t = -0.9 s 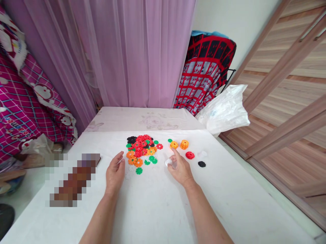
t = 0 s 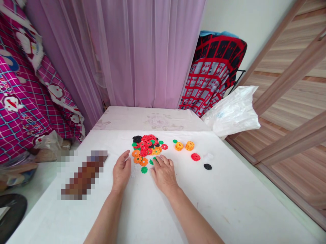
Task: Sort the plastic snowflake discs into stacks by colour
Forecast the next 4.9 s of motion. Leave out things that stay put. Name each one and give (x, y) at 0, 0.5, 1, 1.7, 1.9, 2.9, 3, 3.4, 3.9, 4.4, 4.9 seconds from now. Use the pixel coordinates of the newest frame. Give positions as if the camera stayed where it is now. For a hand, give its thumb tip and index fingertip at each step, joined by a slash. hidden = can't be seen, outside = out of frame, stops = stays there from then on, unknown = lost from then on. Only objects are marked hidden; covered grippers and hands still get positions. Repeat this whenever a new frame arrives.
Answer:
green snowflake disc: (151, 162) (150, 166) (151, 171) (175, 140) (175, 141) (174, 141) (174, 141) hidden hidden hidden hidden
green snowflake disc: (160, 161) (160, 161) (160, 161) (160, 161) (160, 161) (160, 161) (160, 161) (173, 147) (175, 140) stops
right hand: (151, 169)/(151, 162) (151, 170)/(150, 164) (151, 173)/(149, 170) (177, 140)/(177, 136) (176, 141)/(176, 138) (160, 163)/(161, 159) (161, 163)/(160, 158) (175, 149)/(173, 144) (178, 141)/(177, 136) (176, 139)/(176, 136) (156, 159)/(153, 162)

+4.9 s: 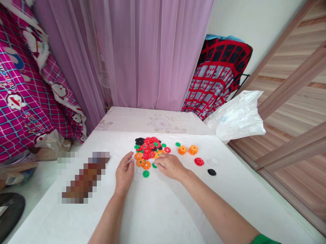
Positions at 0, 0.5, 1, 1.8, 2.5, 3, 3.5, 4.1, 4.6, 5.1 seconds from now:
green snowflake disc: (154, 165) (155, 164) (165, 151) (178, 144) (178, 142) (178, 143) (178, 144) hidden hidden hidden
green snowflake disc: (146, 174) (146, 174) (146, 174) (146, 174) (146, 174) (146, 174) (146, 174) (180, 141) (179, 143) (178, 143)
right hand: (160, 162)/(156, 165) (158, 166)/(158, 164) (165, 154)/(165, 151) (177, 143)/(178, 140) (179, 145)/(178, 142) (172, 144)/(172, 145) (146, 176)/(147, 172) (181, 140)/(181, 139) (180, 142)/(180, 140) (188, 141)/(182, 140)

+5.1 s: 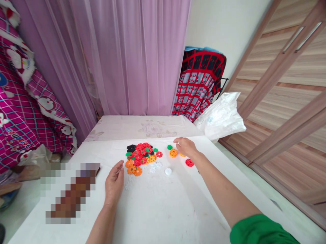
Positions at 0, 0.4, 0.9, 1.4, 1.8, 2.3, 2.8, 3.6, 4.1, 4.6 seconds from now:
orange snowflake disc: hidden hidden hidden (137, 171) (137, 171) (138, 172) (141, 175) (173, 150) stops
left hand: (122, 167)/(123, 162) (123, 168)/(123, 162) (122, 167)/(122, 162) (126, 171)/(125, 163) (134, 182)/(130, 171) (137, 174)/(132, 166) (141, 178)/(139, 169) (171, 154)/(170, 148) (174, 156)/(172, 146) (173, 157)/(176, 152)
right hand: (178, 144)/(173, 143) (174, 145)/(166, 145) (175, 145)/(168, 145) (168, 189)/(160, 190) (168, 188)/(161, 188) (177, 188)/(170, 188) (182, 186)/(176, 186) (186, 178)/(180, 178) stops

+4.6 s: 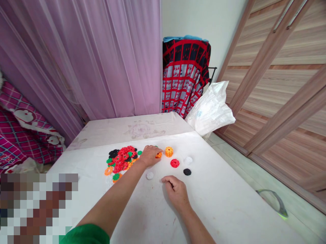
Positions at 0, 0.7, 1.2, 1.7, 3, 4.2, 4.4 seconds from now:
small stack of white snowflake discs: (150, 176) (150, 176) (150, 176) (150, 176) (150, 176) (153, 175) (157, 174)
left hand: (159, 159)/(163, 153) (157, 158)/(159, 150) (139, 161)/(141, 155) (107, 202)/(104, 188) (123, 154)/(123, 151) (121, 196)/(114, 177) (118, 196)/(111, 177)
right hand: (168, 183)/(161, 182) (168, 183)/(160, 181) (168, 182)/(161, 182) (168, 181)/(164, 180) (167, 183)/(162, 182) (154, 177)/(153, 167) (158, 176)/(158, 167)

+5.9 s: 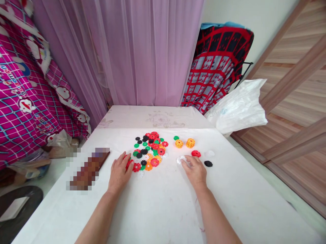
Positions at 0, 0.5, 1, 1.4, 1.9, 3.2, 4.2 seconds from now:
white snowflake disc: (142, 174) (142, 174) (142, 174) (142, 175) (162, 164) (180, 160) (180, 160)
red snowflake disc: (155, 162) (155, 162) (155, 162) (155, 162) (155, 162) (155, 162) (186, 153)
left hand: (131, 162)/(131, 155) (131, 162)/(131, 155) (128, 161)/(131, 154) (127, 161)/(131, 154) stops
right hand: (183, 159)/(184, 158) (181, 160)/(181, 158) (162, 168)/(159, 168) (140, 177)/(142, 173) (163, 167)/(163, 163) (158, 167)/(158, 160) (184, 156)/(187, 153)

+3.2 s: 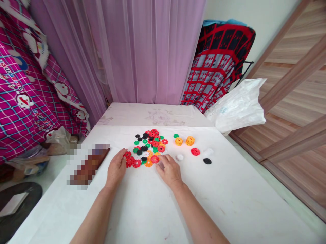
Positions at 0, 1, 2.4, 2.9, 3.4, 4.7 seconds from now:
red snowflake disc: (155, 159) (186, 150) (195, 151) hidden hidden hidden
red snowflake disc: (161, 148) (161, 148) (161, 149) (198, 147) (195, 150) (195, 151)
right hand: (158, 164)/(158, 158) (183, 153)/(186, 150) (161, 151)/(162, 145) (195, 149)/(197, 147) (196, 151)/(197, 150) (159, 159)/(160, 156)

